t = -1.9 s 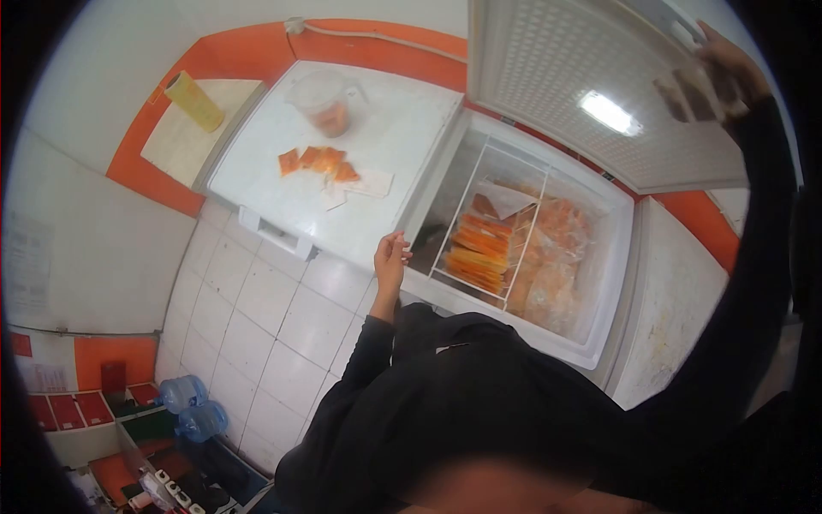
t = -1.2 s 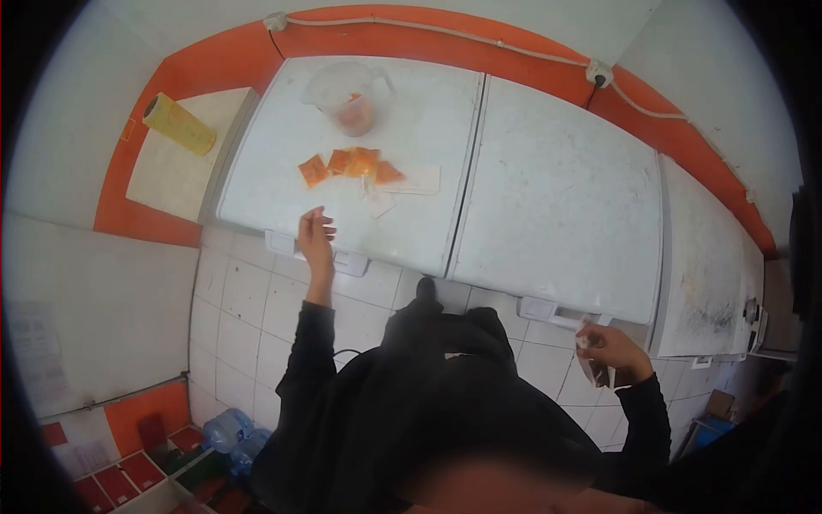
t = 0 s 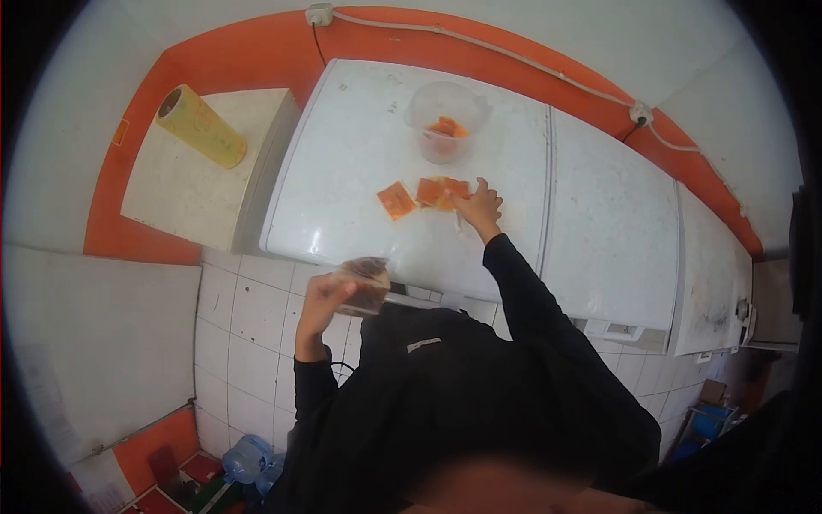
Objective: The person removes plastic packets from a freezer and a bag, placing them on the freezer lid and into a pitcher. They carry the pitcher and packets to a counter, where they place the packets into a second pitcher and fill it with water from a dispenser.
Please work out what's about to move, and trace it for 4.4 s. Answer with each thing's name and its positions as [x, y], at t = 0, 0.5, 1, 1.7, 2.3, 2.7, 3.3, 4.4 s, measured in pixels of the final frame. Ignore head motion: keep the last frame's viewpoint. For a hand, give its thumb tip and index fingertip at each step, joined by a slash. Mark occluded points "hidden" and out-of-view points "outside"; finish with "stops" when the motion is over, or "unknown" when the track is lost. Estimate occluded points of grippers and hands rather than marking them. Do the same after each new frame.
strip of brown packets: [365, 284] [308, 219] [310, 216] [309, 221] [313, 220] [313, 225] [335, 208] [315, 225]
bunch of orange packets: [428, 195] [439, 194] [435, 193] [414, 188] [407, 190] [407, 196] [439, 192] [390, 276]
left hand: [352, 285]/[360, 286] [285, 216]/[303, 212] [286, 212]/[305, 208] [287, 216]/[304, 211] [294, 216]/[309, 210] [293, 220]/[309, 214] [328, 169]/[318, 176] [308, 195]/[302, 188]
right hand: [447, 196]/[482, 180] [461, 196]/[480, 182] [459, 186]/[472, 188] [389, 207]/[413, 169] [394, 206]/[402, 183] [397, 200]/[401, 187] [436, 182]/[434, 175] [389, 269]/[387, 267]

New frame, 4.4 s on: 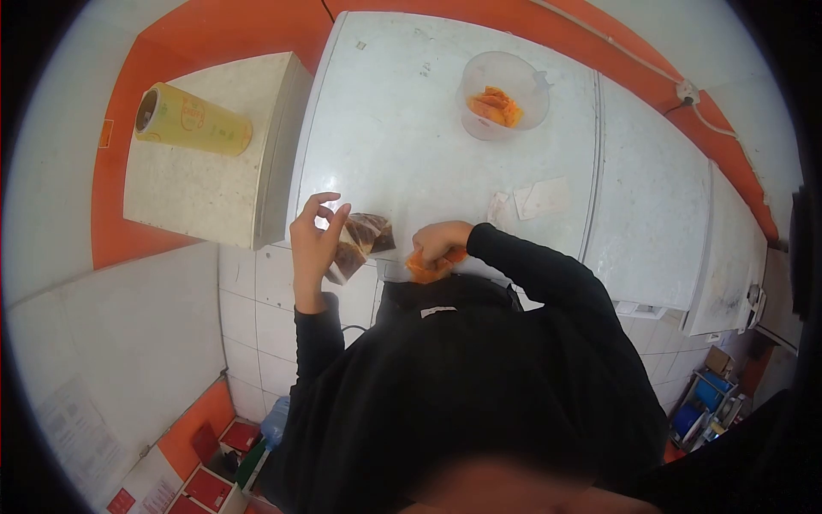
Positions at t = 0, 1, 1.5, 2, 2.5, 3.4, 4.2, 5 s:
strip of brown packets: [358, 242] [458, 159] [423, 225] [448, 266] [467, 186] [658, 340] [713, 412] [732, 400]
bunch of orange packets: [433, 263] [493, 233] [522, 245] [514, 246] [570, 232] [625, 416] [647, 448] [692, 441]
clear plastic pitcher with red mark: [501, 96] [501, 96] [501, 96] [501, 96] [501, 96] [682, 255] [716, 383] [730, 389]
left hand: [345, 207]/[336, 197] [486, 119]/[474, 96] [492, 262]/[481, 232] [501, 240]/[499, 220] [480, 137]/[472, 107] [716, 301]/[716, 291] [727, 404]/[725, 401] [738, 398]/[737, 397]
right hand: [436, 266]/[432, 260] [500, 233]/[492, 215] [533, 256]/[524, 237] [518, 258]/[508, 234] [572, 244]/[566, 218] [622, 422]/[624, 410] [646, 450]/[646, 446] [692, 441]/[692, 440]

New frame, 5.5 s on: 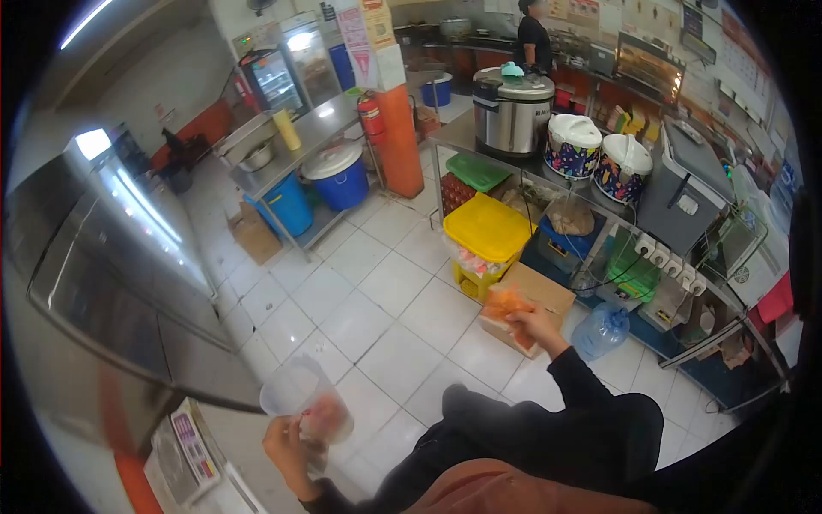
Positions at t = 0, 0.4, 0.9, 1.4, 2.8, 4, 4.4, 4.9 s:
strip of brown packets: [312, 455] [284, 246] [298, 170] hidden hidden [562, 58] [597, 71] [665, 99]
bunch of orange packets: [510, 310] [425, 176] [387, 108] [452, 107] [475, 51] [573, 79] [623, 85] [668, 131]
clear plastic pitcher with red mark: [307, 402] [294, 241] [310, 185] [381, 95] [432, 73] [575, 70] [608, 84] [674, 117]
left hand: [295, 421]/[295, 423] [272, 239]/[273, 244] [305, 172]/[304, 175] [371, 96]/[373, 94] [430, 63]/[429, 65] [569, 61]/[570, 61] [605, 75]/[605, 76] [671, 105]/[671, 105]
right hand: [510, 320]/[507, 314] [425, 177]/[425, 169] [386, 105]/[390, 105] [448, 106]/[455, 107] [473, 51]/[474, 51] [572, 77]/[575, 81] [622, 83]/[624, 87] [666, 128]/[668, 133]

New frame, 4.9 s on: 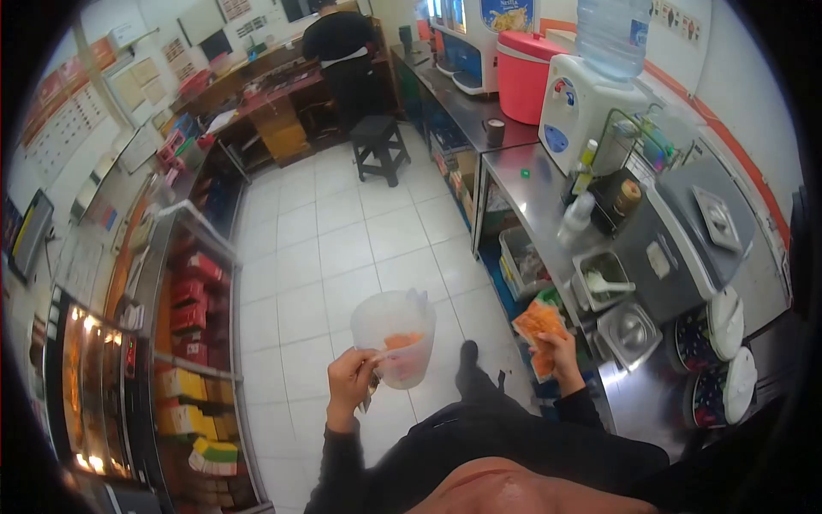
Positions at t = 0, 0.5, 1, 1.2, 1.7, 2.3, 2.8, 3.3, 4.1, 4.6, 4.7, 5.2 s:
strip of brown packets: [367, 391] [381, 171] [417, 97] [426, 79] [442, 51] [441, 57] stops
bunch of orange packets: [539, 330] [469, 130] [483, 85] [491, 84] [491, 75] [472, 65] [481, 73] [512, 117] [606, 186] [625, 215] [632, 211] [619, 84]
clear plastic pitcher with red mark: [394, 338] [398, 150] [453, 82] [478, 92] [486, 86] stops
clear plastic pitcher: hidden hidden hidden hidden hidden hidden hidden [554, 15] [682, 127] [693, 130] [688, 105] [598, 71]
left hand: [377, 357]/[376, 358] [383, 148]/[383, 150] [439, 74]/[439, 74] [463, 81]/[465, 82] [453, 48]/[458, 44] [447, 74]/[450, 71] [465, 60]/[467, 56] [512, 32]/[516, 27] [663, 122]/[663, 125] [682, 101]/[684, 100] [679, 78]/[681, 67] [578, 59]/[587, 31]
right hand: [541, 336]/[538, 326] [465, 115]/[464, 115] [467, 65]/[473, 66] [477, 65]/[483, 66] [479, 59]/[489, 63] [467, 55]/[474, 61] [475, 60]/[483, 67] [505, 98]/[513, 107] [604, 163]/[610, 173] [627, 191]/[633, 203] [630, 186]/[638, 196] [603, 54]/[609, 56]

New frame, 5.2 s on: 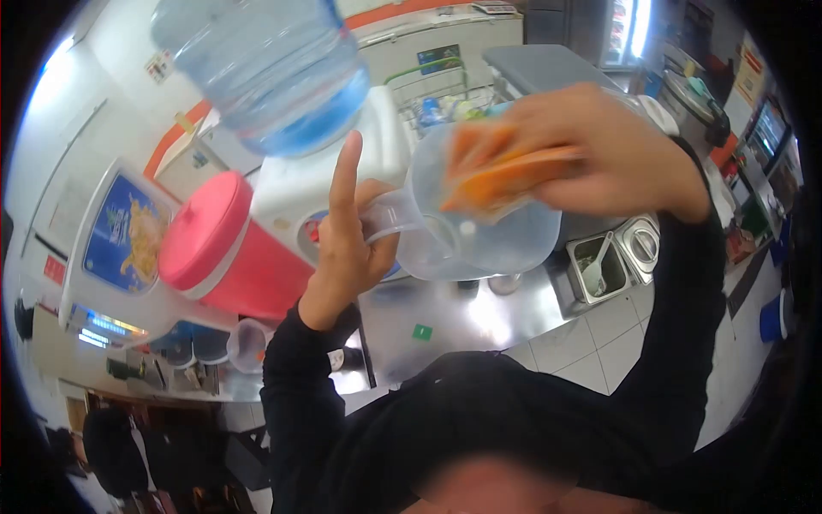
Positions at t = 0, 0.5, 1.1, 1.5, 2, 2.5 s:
bunch of orange packets: [501, 170] [262, 357] [226, 380] [231, 366] stops
clear plastic pitcher with red mark: [249, 346] [249, 346] [249, 346] [253, 349] [254, 345] [330, 297]
clear plastic pitcher: [478, 206] [224, 347] [216, 379] [222, 362] stops
left hand: [377, 221]/[336, 143] [203, 389]/[176, 378] [223, 402]/[202, 404] [237, 401]/[220, 406] [294, 444]/[298, 431] [228, 338]/[227, 328]
right hand: [536, 185]/[517, 160] [191, 372]/[164, 326] [331, 438]/[336, 433] [245, 344]/[262, 328] [250, 326]/[258, 321] [353, 278]/[357, 264]

